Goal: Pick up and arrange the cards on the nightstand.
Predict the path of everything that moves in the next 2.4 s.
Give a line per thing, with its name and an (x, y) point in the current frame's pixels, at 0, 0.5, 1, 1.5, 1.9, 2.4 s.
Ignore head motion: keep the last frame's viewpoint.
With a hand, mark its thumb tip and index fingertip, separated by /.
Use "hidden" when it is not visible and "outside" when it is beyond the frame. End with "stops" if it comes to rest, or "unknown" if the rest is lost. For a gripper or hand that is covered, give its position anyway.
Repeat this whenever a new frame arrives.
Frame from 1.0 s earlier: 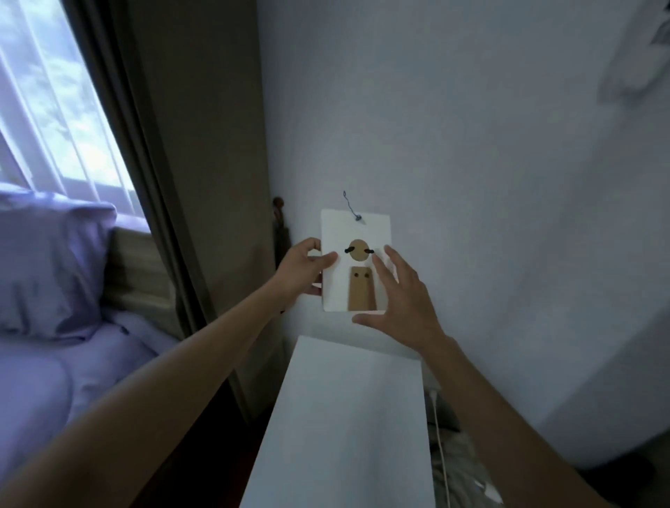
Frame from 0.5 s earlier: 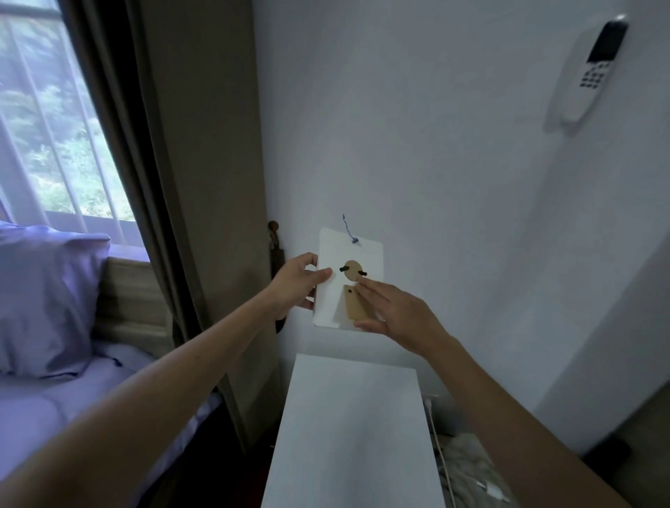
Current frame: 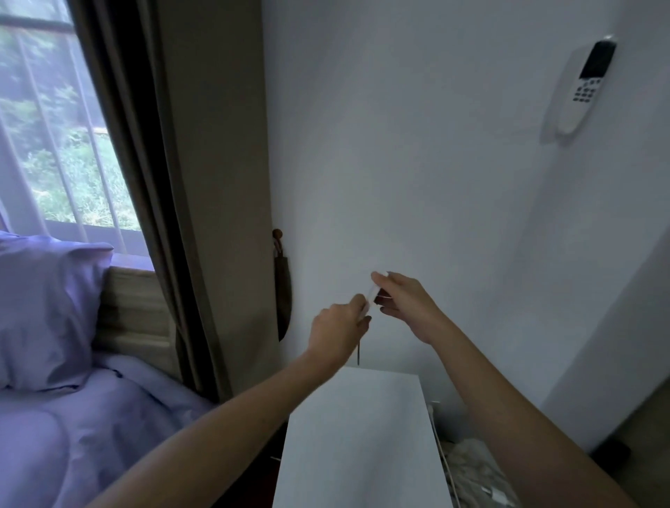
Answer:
white stand-up card with cartoon girl: (367, 304) (372, 347) (370, 379) (360, 423) (360, 433) (361, 434)
left hand: (368, 313)/(357, 309) (347, 329)/(339, 312) (340, 362)/(340, 365) (330, 415)/(327, 423) (335, 428)/(330, 429) (337, 435)/(330, 423)
right hand: (375, 275)/(370, 285) (401, 312)/(389, 305) (395, 350)/(387, 344) (380, 402)/(373, 395) (382, 416)/(374, 401) (381, 422)/(381, 398)

